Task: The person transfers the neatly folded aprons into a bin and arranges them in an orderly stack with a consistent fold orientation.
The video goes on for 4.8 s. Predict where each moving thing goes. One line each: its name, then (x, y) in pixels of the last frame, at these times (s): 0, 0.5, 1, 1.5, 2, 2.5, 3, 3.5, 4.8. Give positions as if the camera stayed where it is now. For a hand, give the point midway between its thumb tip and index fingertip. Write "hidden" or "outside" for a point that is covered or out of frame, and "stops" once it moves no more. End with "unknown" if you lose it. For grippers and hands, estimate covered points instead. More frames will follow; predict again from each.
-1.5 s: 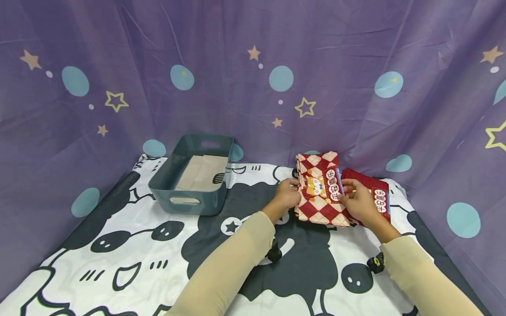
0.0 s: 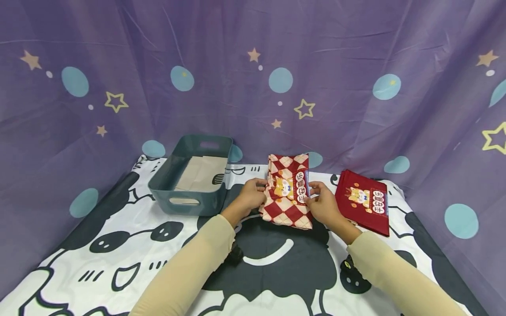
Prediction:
red and cream diamond-patterned folded apron: (288, 190) (281, 185) (279, 175) (273, 165) (260, 158) (245, 155) (234, 151) (220, 145) (201, 151)
left hand: (261, 192) (253, 188) (250, 178) (244, 168) (231, 161) (216, 159) (204, 154) (190, 148) (171, 152)
right hand: (301, 191) (294, 186) (292, 175) (287, 166) (275, 158) (260, 155) (250, 151) (235, 145) (216, 156)

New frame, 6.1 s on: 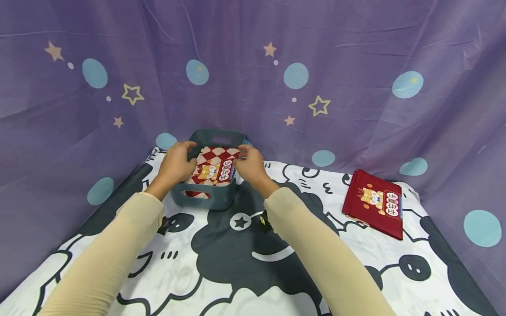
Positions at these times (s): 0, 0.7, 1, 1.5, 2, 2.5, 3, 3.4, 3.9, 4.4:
red and cream diamond-patterned folded apron: (213, 169) (223, 165) (215, 167) stops
left hand: (189, 151) (215, 159) (228, 164) (244, 167) (259, 174) (281, 181) (299, 186) (312, 193) (321, 198) (328, 203)
right hand: (230, 153) (241, 154) (251, 156) (273, 165) (296, 171) (315, 175) (340, 176) (360, 181) (379, 188) (390, 200)

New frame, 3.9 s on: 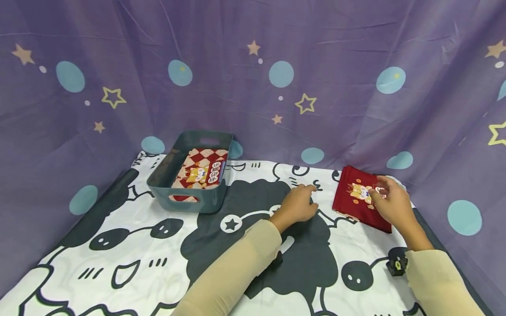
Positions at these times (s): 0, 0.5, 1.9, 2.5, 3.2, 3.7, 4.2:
left hand: (311, 196) (318, 200) (336, 204) stops
right hand: (368, 183) (378, 195) (380, 210) (380, 210) (379, 210) (377, 209) (375, 203)

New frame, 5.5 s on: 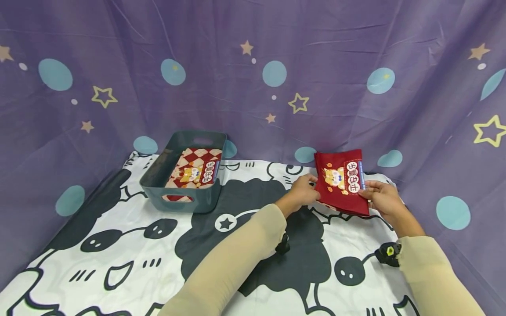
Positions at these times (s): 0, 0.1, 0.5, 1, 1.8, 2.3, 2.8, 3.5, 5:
solid red folded apron with cartoon print: (341, 182) (338, 181) (328, 181) (314, 182) (287, 178) (274, 178) (270, 170) (262, 155) (215, 145)
left hand: (313, 190) (311, 190) (302, 191) (287, 191) (259, 191) (246, 189) (240, 183) (231, 168) (182, 162)
right hand: (352, 188) (350, 188) (341, 187) (326, 188) (301, 186) (289, 185) (284, 177) (278, 161) (230, 151)

